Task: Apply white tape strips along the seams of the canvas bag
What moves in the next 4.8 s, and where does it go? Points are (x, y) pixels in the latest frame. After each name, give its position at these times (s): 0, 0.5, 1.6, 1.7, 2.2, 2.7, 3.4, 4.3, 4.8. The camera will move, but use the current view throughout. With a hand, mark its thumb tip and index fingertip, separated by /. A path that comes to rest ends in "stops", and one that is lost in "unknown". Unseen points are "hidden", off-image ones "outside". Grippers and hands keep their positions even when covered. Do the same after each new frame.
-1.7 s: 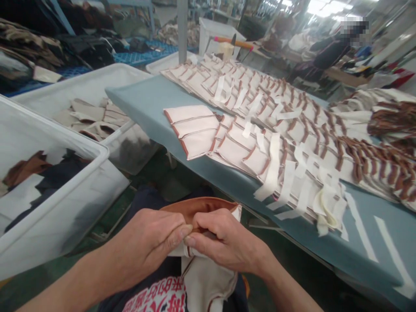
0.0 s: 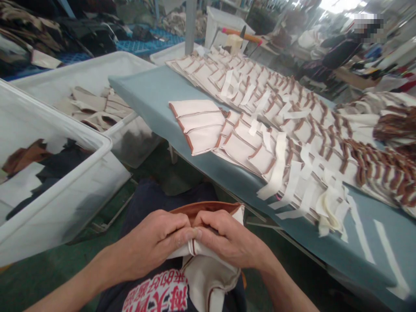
left hand: (196, 229)/(173, 248) (204, 223)/(186, 238) (199, 216)/(189, 237) stops
right hand: (188, 233)/(203, 241) (189, 222)/(204, 235) (187, 218)/(202, 233) stops

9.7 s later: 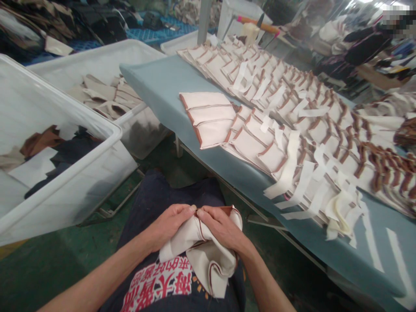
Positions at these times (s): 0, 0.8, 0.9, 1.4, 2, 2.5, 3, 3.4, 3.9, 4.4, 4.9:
cream canvas bag with brown lining: (204, 249) (204, 249) (204, 249) (204, 249) (204, 249) (204, 249) (206, 247) (205, 254) (207, 254) (205, 249) (199, 241)
left hand: (201, 207)/(194, 222) (200, 207)/(193, 223) (200, 207)/(193, 223) (200, 208)/(194, 222) (200, 207)/(194, 222) (200, 207)/(194, 223) (206, 203)/(180, 222) (206, 215)/(175, 232) (205, 224)/(179, 240) (204, 226)/(174, 235) (181, 224)/(167, 242)
right hand: (195, 209)/(205, 224) (195, 210)/(206, 225) (194, 210)/(205, 224) (196, 211)/(205, 225) (194, 210)/(205, 225) (194, 210)/(205, 225) (193, 229)/(207, 229) (192, 239)/(205, 241) (191, 242)/(206, 239) (188, 246)/(201, 232) (181, 246)/(192, 235)

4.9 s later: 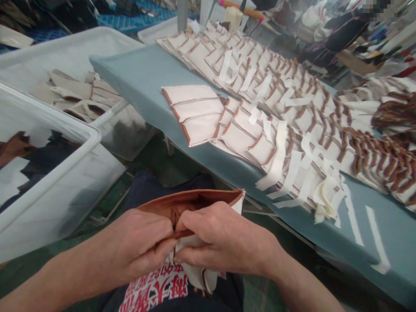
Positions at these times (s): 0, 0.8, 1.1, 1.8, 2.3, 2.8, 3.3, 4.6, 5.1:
cream canvas bag with brown lining: (192, 247) (175, 217) (175, 248) hidden outside (172, 273) (148, 281) (168, 217) (186, 226)
right hand: (173, 254)/(184, 240) (125, 268)/(153, 239) (157, 204)/(181, 221) unknown

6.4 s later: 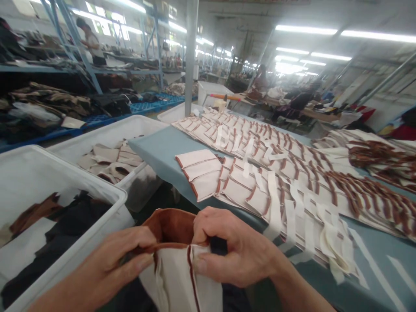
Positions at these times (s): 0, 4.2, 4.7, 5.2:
white tape strip: (247, 170) (248, 170) (248, 159) (218, 177)
right hand: (190, 270)/(209, 263) (244, 160)/(248, 159) (245, 148)/(247, 151) (220, 163)/(220, 177)

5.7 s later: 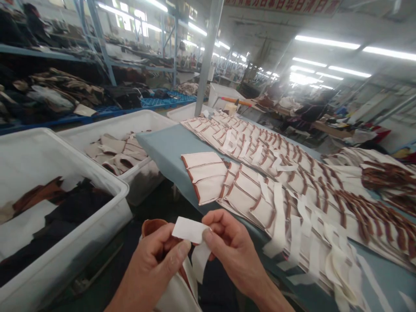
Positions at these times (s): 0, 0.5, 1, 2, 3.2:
cream canvas bag with brown lining: (172, 279) (180, 284) (178, 277) (175, 264) (175, 251)
white tape strip: (197, 236) (194, 241) (194, 244) (185, 243) (185, 238)
left hand: (190, 238)/(191, 244) (194, 243)/(184, 269) unknown
right hand: (194, 230)/(199, 229) (185, 241)/(193, 242) (196, 229)/(194, 249) (185, 244)/(189, 255) (180, 237)/(187, 249)

